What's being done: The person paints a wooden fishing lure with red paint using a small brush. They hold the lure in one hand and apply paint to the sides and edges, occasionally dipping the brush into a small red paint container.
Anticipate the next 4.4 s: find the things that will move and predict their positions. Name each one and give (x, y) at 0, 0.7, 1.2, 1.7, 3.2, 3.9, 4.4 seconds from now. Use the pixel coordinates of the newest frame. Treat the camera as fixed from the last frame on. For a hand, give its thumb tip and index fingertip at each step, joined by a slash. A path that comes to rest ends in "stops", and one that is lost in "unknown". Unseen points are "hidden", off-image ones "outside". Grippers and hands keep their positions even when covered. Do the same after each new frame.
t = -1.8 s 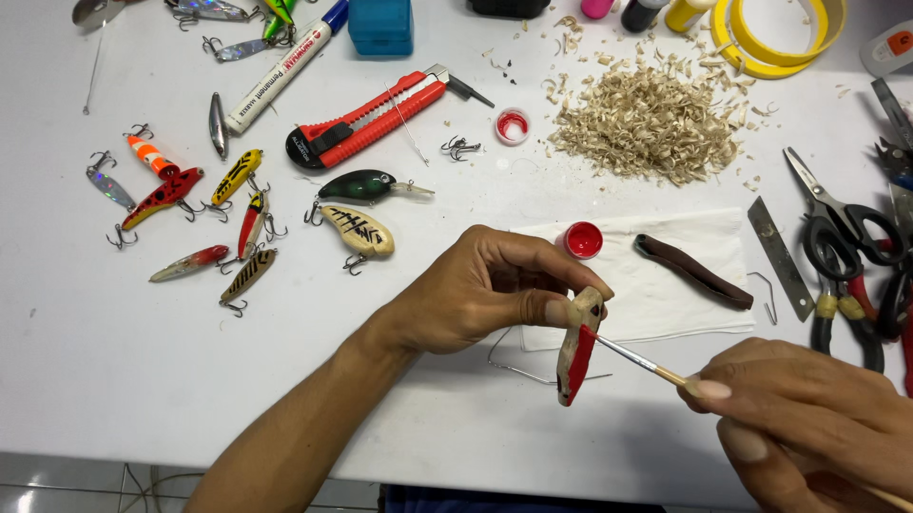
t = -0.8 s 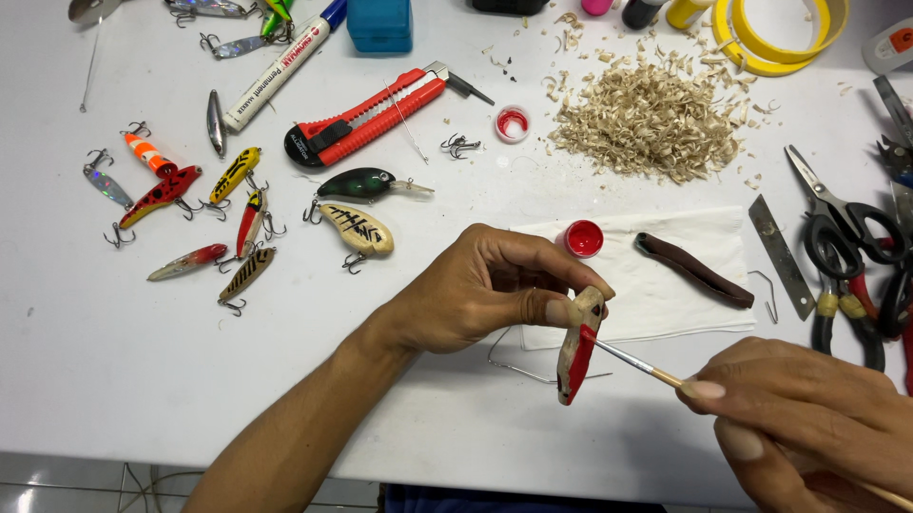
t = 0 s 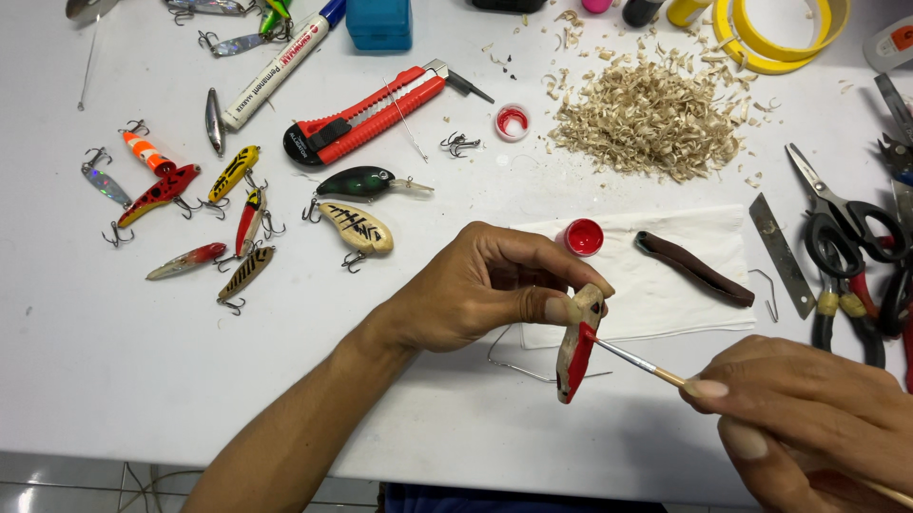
carved wooden fishing lure with red paint: (578, 343) (575, 335) (573, 336) (571, 334) stops
small wooden-handled paintbrush: (679, 382) (673, 375) (667, 378) (662, 387) (662, 389) (661, 388) (672, 370)
left hand: (572, 309)/(596, 284) (572, 304)/(593, 276) (572, 304)/(593, 276) (572, 302)/(593, 274) (561, 292)/(583, 260) stops
right hand: (733, 426)/(697, 387) (723, 410)/(691, 381) (712, 413)/(682, 383) (704, 418)/(675, 393) (704, 424)/(676, 395) (706, 427)/(674, 392) (719, 408)/(689, 381)

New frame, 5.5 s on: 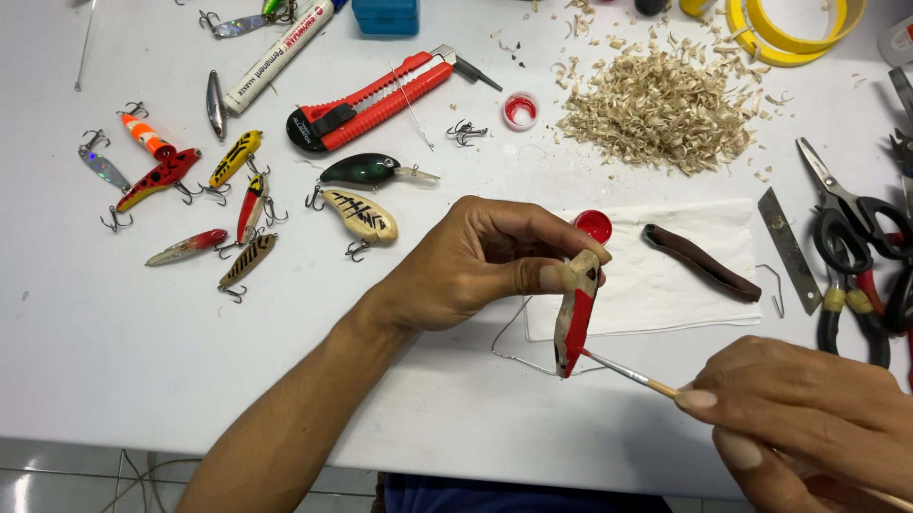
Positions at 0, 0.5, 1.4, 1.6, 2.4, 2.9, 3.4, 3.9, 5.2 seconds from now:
small wooden-handled paintbrush: (673, 393) (664, 377) (654, 393) (655, 395) (654, 399) (667, 398) (655, 397) (652, 400) (648, 406)
right hand: (726, 429)/(690, 397) (706, 410)/(677, 382) (695, 429)/(664, 401) (693, 427)/(662, 399) (692, 430)/(663, 404) (713, 434)/(681, 398) (694, 430)/(661, 401) (689, 430)/(660, 404) (678, 430)/(655, 411)

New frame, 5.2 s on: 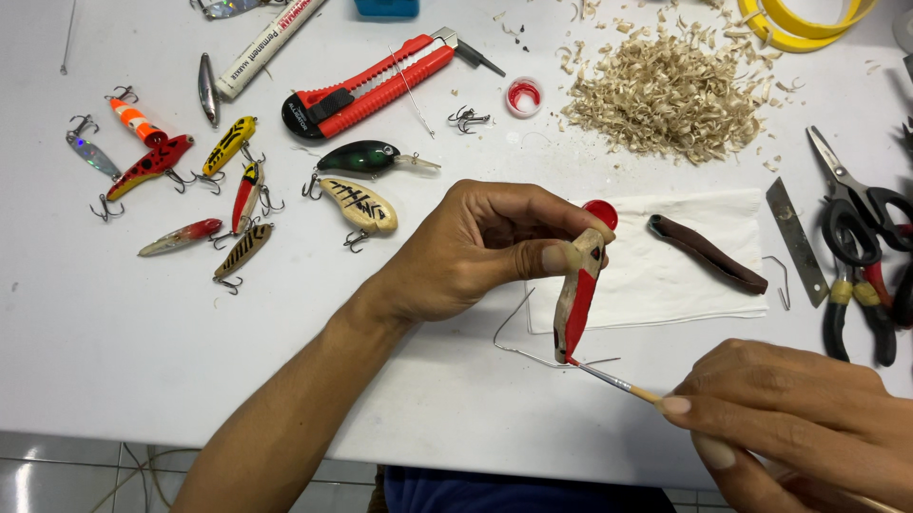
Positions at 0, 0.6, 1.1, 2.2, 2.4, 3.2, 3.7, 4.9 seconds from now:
carved wooden fishing lure with red paint: (576, 296) (575, 288) (579, 265) (579, 189) (597, 183) (670, 205) (589, 130) (632, 279)
small wooden-handled paintbrush: (656, 400) (673, 412) (745, 347) (839, 289) (846, 287) (894, 274) outside outside
left hand: (574, 260)/(596, 232) (570, 249)/(594, 225) (561, 223)/(585, 198) (533, 161)/(548, 124) (543, 160)/(551, 133) (615, 239)/(622, 191) (535, 168)/(538, 122) (578, 252)/(592, 209)
right hand: (687, 425)/(664, 405) (722, 442)/(684, 418) (813, 394)/(775, 348) (797, 265)/(784, 214) (786, 264)/(790, 203) (869, 243)/(825, 182) outside/(871, 166) outside/(887, 224)

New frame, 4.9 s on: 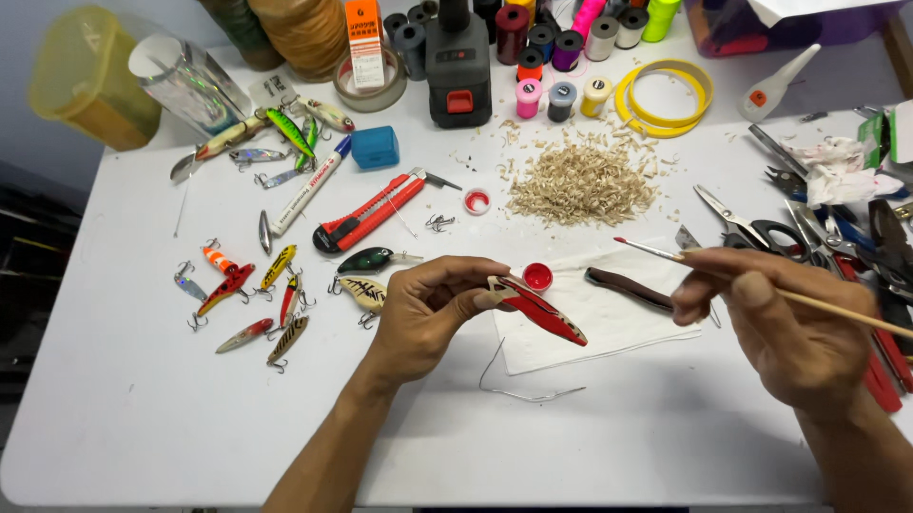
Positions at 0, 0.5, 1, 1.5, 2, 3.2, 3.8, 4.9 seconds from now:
carved wooden fishing lure with red paint: (538, 311) (544, 318) (566, 320) (576, 316) (585, 321) (592, 370) (566, 323) (488, 302)
small wooden-handled paintbrush: (770, 288) (743, 346) (688, 353) (700, 361) (701, 365) (699, 363) (740, 331) (651, 282)
left hand: (496, 297)/(503, 269) (504, 303)/(517, 278) (519, 310)/(529, 283) (524, 310)/(532, 282) (536, 323)/(541, 292) (562, 366)/(572, 388) (543, 331)/(556, 346) (471, 307)/(490, 317)
right hand: (746, 281)/(699, 248) (722, 348)/(694, 334) (616, 375)/(631, 303) (621, 358)/(643, 313) (623, 349)/(644, 318) (638, 363)/(632, 337) (664, 315)/(677, 291) (581, 281)/(576, 279)

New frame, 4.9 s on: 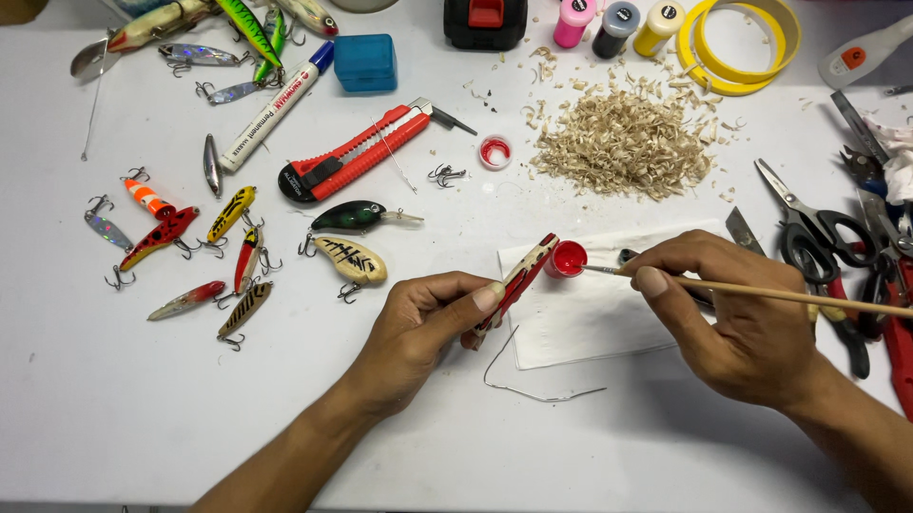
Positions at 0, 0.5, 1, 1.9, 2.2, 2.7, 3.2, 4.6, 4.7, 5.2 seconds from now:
carved wooden fishing lure with red paint: (514, 288) (515, 291) (517, 292) (548, 327) (561, 336) (566, 335) stops
small wooden-handled paintbrush: (742, 289) (733, 283) (732, 283) (758, 386) (726, 403) (664, 390) (654, 386) (646, 380) stops
left hand: (493, 294)/(512, 306) (495, 298)/(516, 304) (496, 302)/(517, 308) (521, 338)/(533, 356) (529, 355)/(546, 359) (535, 363)/(551, 353) stops
right hand: (644, 276)/(631, 271) (627, 272)/(618, 263) (620, 270)/(615, 263) (748, 381)/(718, 346) (726, 409)/(701, 379) (694, 419)/(673, 384) (680, 417)/(658, 385) (674, 411)/(653, 379) (674, 412)/(655, 379) (666, 408)/(656, 381)

